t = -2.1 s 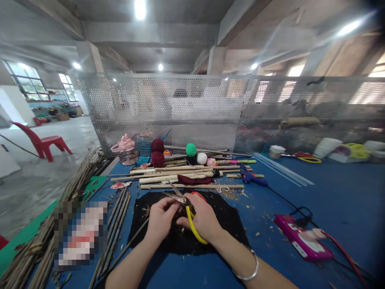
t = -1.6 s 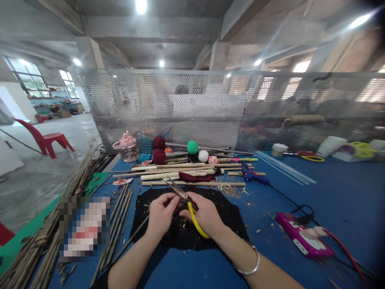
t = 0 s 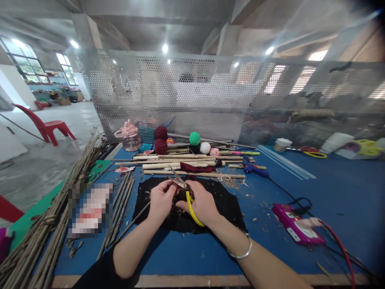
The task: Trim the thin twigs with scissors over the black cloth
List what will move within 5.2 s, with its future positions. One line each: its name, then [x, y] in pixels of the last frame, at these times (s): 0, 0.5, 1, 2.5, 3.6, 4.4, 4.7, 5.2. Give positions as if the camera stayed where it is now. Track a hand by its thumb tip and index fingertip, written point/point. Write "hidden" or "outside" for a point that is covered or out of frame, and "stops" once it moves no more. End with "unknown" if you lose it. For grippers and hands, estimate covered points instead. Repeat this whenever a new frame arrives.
left hand: [177, 184]/[180, 182] [178, 185]/[181, 183] [179, 186]/[182, 185] [176, 184]/[179, 184] [176, 186]/[180, 188] [176, 186]/[179, 189] [175, 186]/[178, 190] [174, 184]/[178, 185]
right hand: [180, 201]/[184, 184] [180, 199]/[183, 184] [179, 201]/[184, 184] [179, 200]/[182, 186] [178, 204]/[183, 186] [182, 200]/[183, 189] [178, 204]/[183, 189] [180, 199]/[182, 193]

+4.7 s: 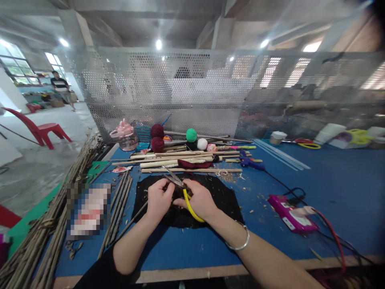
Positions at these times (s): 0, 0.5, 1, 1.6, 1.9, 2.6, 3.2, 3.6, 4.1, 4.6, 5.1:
scissors with yellow and red handles: [185, 191] [185, 191] [198, 181] [201, 175] [200, 176] [198, 176] [199, 177] [201, 177] [200, 176] [203, 174] [200, 177]
thin dark twig: [139, 212] [138, 213] [140, 210] [137, 217] [136, 217] [140, 212] [140, 214] [129, 216] [134, 217] [143, 187] [143, 187]
pile of twig clippings: [176, 207] [176, 207] [176, 207] [176, 207] [176, 207] [176, 207] [176, 207] [176, 207] [176, 207] [176, 207] [185, 191]
left hand: [172, 183]/[176, 187] [171, 181]/[175, 182] [173, 186]/[171, 188] [150, 201]/[148, 199] [149, 201]/[147, 196] [150, 192]/[151, 187] [141, 217]/[142, 211] [135, 202]/[136, 200] [142, 185]/[139, 182] [177, 184]/[176, 177] [170, 183]/[172, 176]
right hand: [176, 201]/[181, 186] [178, 196]/[180, 190] [192, 191]/[193, 174] [194, 178]/[198, 172] [192, 178]/[197, 172] [193, 179]/[196, 173] [193, 180]/[196, 173] [195, 179]/[198, 172] [194, 179]/[197, 173] [198, 176]/[200, 169] [194, 179]/[196, 172]

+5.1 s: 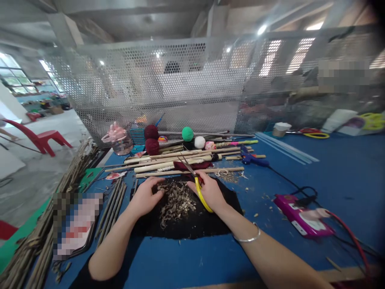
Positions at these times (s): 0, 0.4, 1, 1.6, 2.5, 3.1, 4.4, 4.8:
scissors with yellow and red handles: [197, 180] [196, 181] [196, 180] [197, 179] [194, 183] [194, 184] [189, 200] [187, 200]
left hand: [163, 190]/[166, 181] [170, 197]/[173, 193] [162, 190]/[165, 188] [165, 189]/[165, 181] [160, 196]/[164, 192] [163, 200]/[165, 196] [164, 187]/[164, 189] [167, 188]/[168, 190]
right hand: [190, 183]/[192, 175] [189, 184]/[192, 176] [189, 184]/[192, 176] [190, 185]/[193, 174] [186, 188]/[189, 178] [186, 190]/[189, 179] [180, 208]/[188, 205] [177, 212]/[183, 200]

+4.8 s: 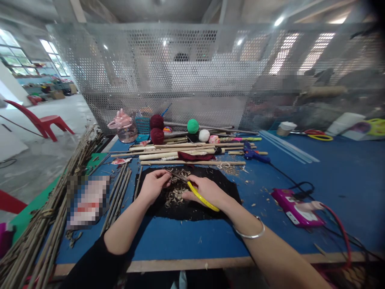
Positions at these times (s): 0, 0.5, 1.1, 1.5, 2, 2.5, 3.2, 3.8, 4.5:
scissors with yellow and red handles: [191, 186] [192, 187] [197, 173] [198, 172] [212, 162] [213, 162] [205, 165] [201, 169] [198, 170]
left hand: [173, 174]/[173, 176] [172, 176]/[171, 178] [176, 185]/[171, 177] [167, 173]/[167, 168] [178, 170]/[181, 167] [181, 166]/[184, 165] [172, 187]/[170, 176] [160, 171]/[162, 167] [166, 185]/[174, 177]
right hand: [182, 196]/[187, 186] [184, 193]/[193, 193] [190, 179]/[195, 178] [189, 178]/[194, 175] [203, 163]/[206, 164] [204, 163]/[206, 163] [198, 168]/[201, 165] [193, 173]/[197, 167] [190, 174]/[194, 171]

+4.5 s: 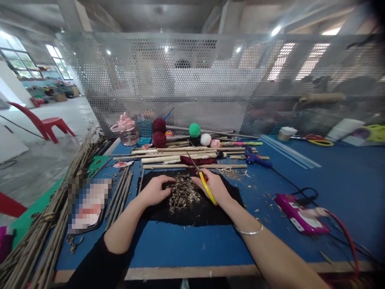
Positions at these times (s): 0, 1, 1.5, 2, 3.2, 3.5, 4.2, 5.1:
scissors with yellow and red handles: [201, 174] [200, 177] [202, 175] [201, 175] [213, 205] [215, 210] [214, 209] [211, 213]
pile of twig clippings: [182, 193] [185, 191] [188, 192] [191, 192] [188, 193] [188, 194] stops
left hand: [169, 189]/[177, 181] [177, 185]/[175, 172] [183, 191]/[186, 186] [186, 200]/[192, 195] [180, 190]/[183, 194] [179, 190]/[181, 193] stops
right hand: [193, 179]/[197, 175] [193, 181]/[195, 176] [195, 179]/[198, 175] [195, 179]/[198, 176] [202, 196]/[202, 208] [202, 198]/[204, 213] [201, 194]/[202, 213] [199, 201]/[202, 220]

